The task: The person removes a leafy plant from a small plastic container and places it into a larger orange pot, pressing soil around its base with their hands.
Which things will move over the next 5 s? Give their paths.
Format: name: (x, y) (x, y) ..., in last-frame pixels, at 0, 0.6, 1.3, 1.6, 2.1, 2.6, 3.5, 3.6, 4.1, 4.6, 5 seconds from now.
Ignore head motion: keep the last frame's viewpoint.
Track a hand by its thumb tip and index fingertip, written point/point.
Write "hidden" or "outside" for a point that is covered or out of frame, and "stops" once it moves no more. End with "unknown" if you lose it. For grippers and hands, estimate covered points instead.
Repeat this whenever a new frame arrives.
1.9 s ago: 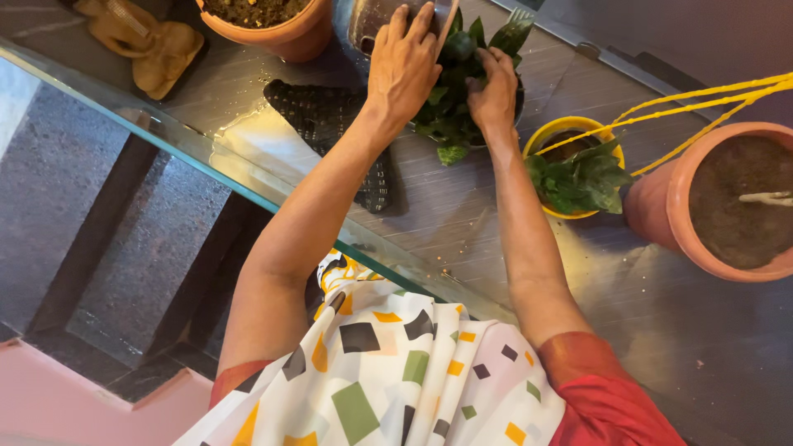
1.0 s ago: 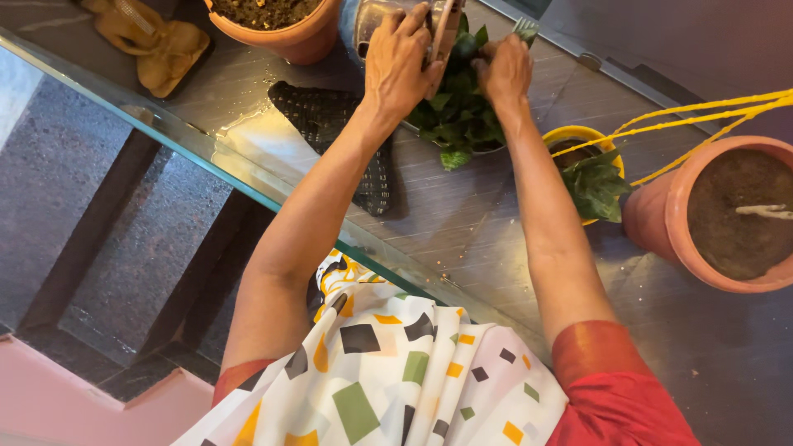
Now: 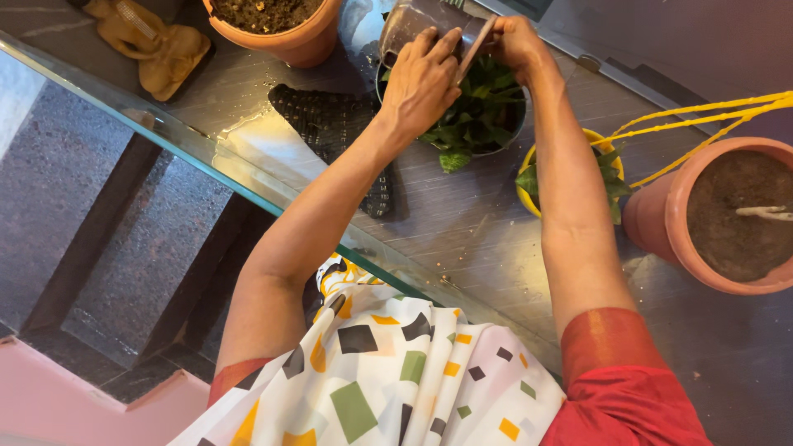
small brown plastic pot: (436, 36) (422, 30) (418, 34) (416, 35) (426, 41) (436, 41) (431, 46) (429, 43) (447, 40) (484, 39) (501, 48)
left hand: (453, 93)/(452, 64) (446, 83)/(441, 55) (448, 75)/(440, 53) (446, 68)/(436, 47) (454, 71)/(442, 55) (458, 85)/(454, 58) (452, 77)/(440, 56) (450, 72)/(434, 57) (470, 77)/(460, 52) (491, 86)/(494, 61) (485, 85)/(490, 54)
right hand: (485, 41)/(472, 37) (510, 62)/(503, 37) (484, 100)/(476, 80) (472, 96)/(473, 78) (466, 99)/(465, 102) (489, 101)/(480, 101) (471, 120)/(467, 91) (470, 119)/(467, 94) (459, 120)/(459, 96) (452, 119)/(459, 94) (452, 126)/(456, 98)

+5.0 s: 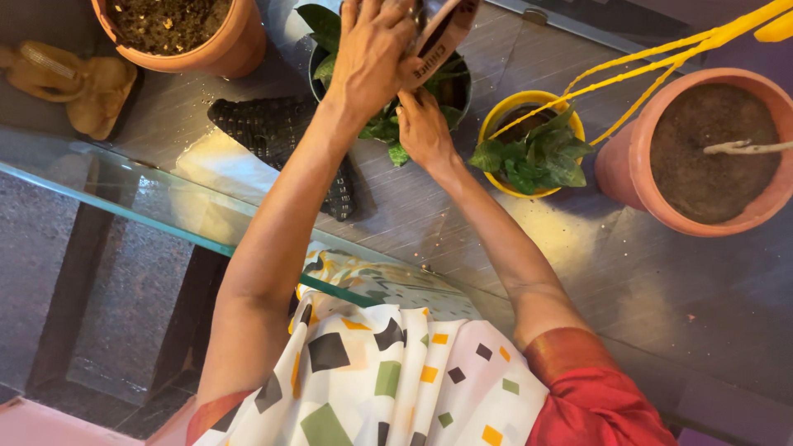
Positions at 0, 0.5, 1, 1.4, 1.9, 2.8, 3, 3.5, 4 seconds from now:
small brown plastic pot: (424, 22) (423, 24) (425, 23) (421, 21) (424, 19) (432, 13) (427, 3) outside outside
left hand: (417, 64)/(413, 32) (401, 68)/(397, 44) (402, 66)/(400, 45) (405, 75)/(404, 51) (410, 64)/(402, 40) (414, 67)/(414, 47) (403, 54)/(397, 32) (405, 41)/(396, 16) (407, 11)/outside
right hand: (401, 111)/(399, 82) (403, 113)/(395, 83) (401, 111)/(394, 86) (466, 80)/(462, 60) (470, 77)/(456, 43) (450, 83)/(439, 50) (448, 76)/(442, 47) (436, 84)/(438, 41) (427, 87)/(437, 36)

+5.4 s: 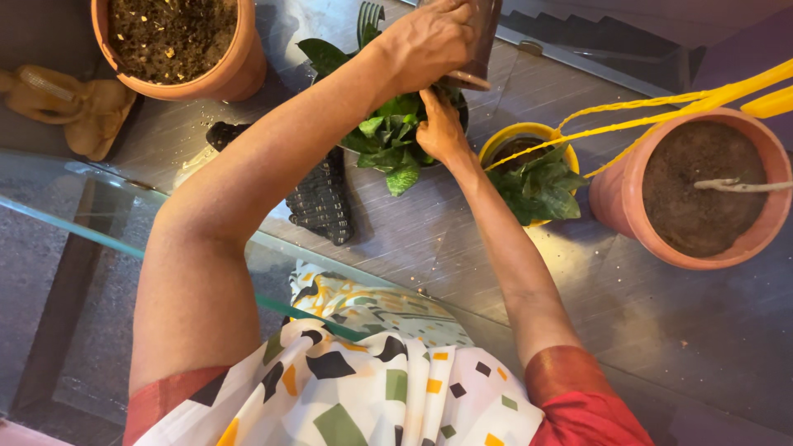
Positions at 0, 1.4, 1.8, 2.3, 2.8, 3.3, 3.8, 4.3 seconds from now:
small brown plastic pot: (466, 37) (478, 35) (468, 51) (463, 43) (457, 46) (454, 53) (454, 55) (462, 53)
left hand: (442, 59)/(449, 45) (461, 40)/(484, 33) (453, 66)/(456, 55) (472, 68)/(458, 54) (490, 80)/(463, 63) (484, 99)/(466, 71) (480, 100)/(470, 73) (466, 61)/(476, 52)
right hand: (427, 123)/(420, 74) (497, 89)/(489, 66) (481, 110)/(475, 93) (467, 114)/(459, 79) (449, 137)/(449, 94) (450, 139)/(449, 99) (449, 140)/(448, 102) (496, 111)/(477, 96)

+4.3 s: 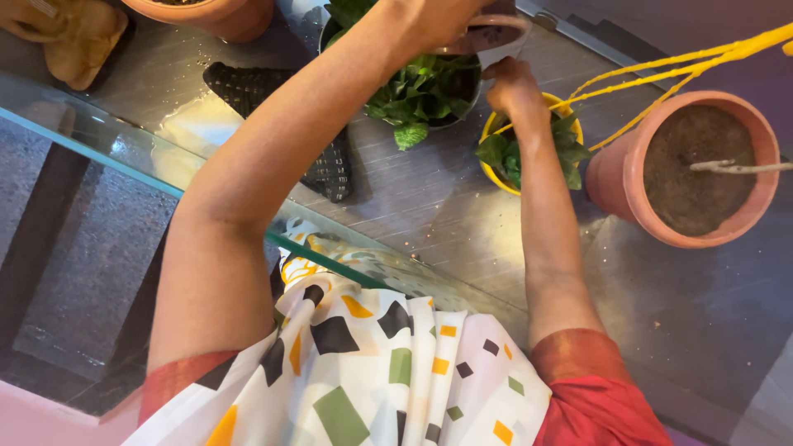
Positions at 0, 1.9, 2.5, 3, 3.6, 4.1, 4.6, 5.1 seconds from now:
small brown plastic pot: (483, 21) (478, 43) (498, 48) (498, 51) (483, 43) (481, 43) (458, 34) (452, 37)
left hand: (487, 30)/(497, 23) (468, 44)/(467, 35) (471, 73)/(475, 58) (475, 77)/(476, 60) (474, 106)/(467, 89) (474, 117)/(464, 92) (433, 58)/(445, 47) unknown
right hand: (501, 91)/(484, 73) (468, 90)/(469, 78) (505, 55)/(485, 52) (507, 49)/(486, 42) (520, 47)/(490, 38) (513, 39)/(484, 36) (517, 41)/(488, 40) (424, 101)/(436, 79)

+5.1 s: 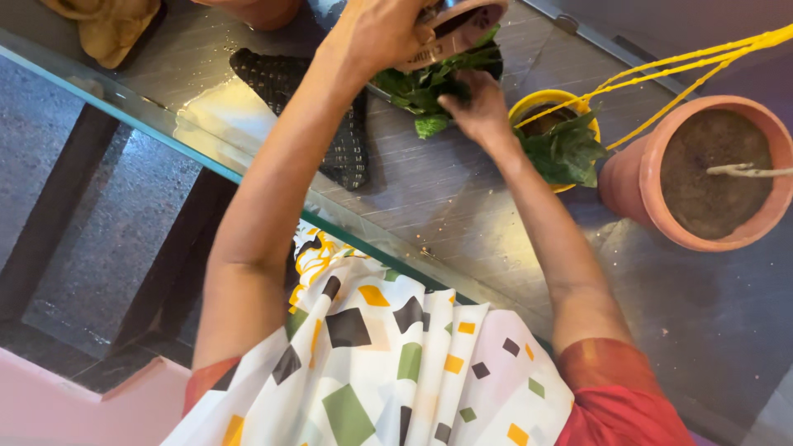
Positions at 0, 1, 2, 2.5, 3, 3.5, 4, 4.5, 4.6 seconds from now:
small brown plastic pot: (488, 34) (476, 40) (464, 49) (456, 45) (428, 35) (424, 46) (419, 47) (399, 43) (395, 30)
right hand: (447, 98)/(460, 78) (433, 134)/(437, 113) (431, 133)/(434, 109) (429, 150)/(439, 98) (421, 139)/(423, 102) (429, 132)/(437, 112) (429, 133)/(436, 111) (432, 134)/(431, 102) (438, 144)/(423, 99)

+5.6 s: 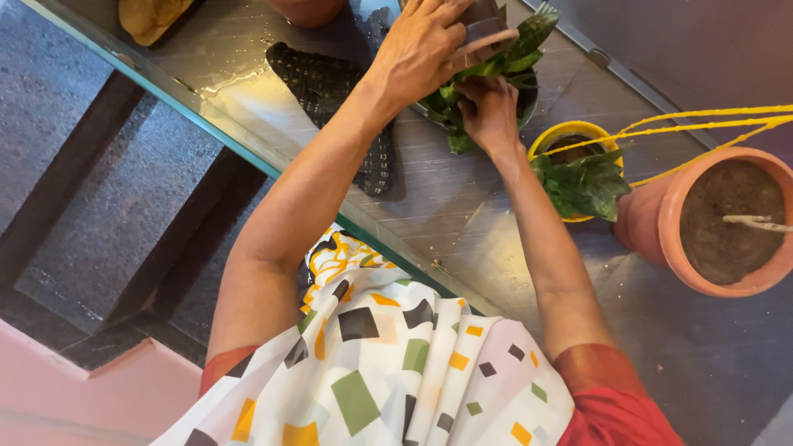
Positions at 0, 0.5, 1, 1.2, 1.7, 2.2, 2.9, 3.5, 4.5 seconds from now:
small brown plastic pot: (466, 25) (476, 27) (467, 16) (467, 10) (481, 12) (492, 18) (486, 19) (483, 29) (467, 16)
left hand: (465, 54)/(501, 28) (466, 68)/(463, 51) (441, 49)/(442, 27) (441, 44)/(441, 23) (450, 49)/(451, 29) (458, 58)/(461, 46) (456, 55)/(456, 46) (456, 65)/(460, 55) (441, 46)/(438, 28)
right hand: (463, 104)/(457, 87) (463, 105)/(457, 86) (466, 90)/(472, 68) (478, 79)/(491, 47) (496, 74)/(497, 57) (487, 87)/(484, 72) (482, 91)/(473, 69) (476, 97)/(469, 82) (474, 92)/(469, 68)

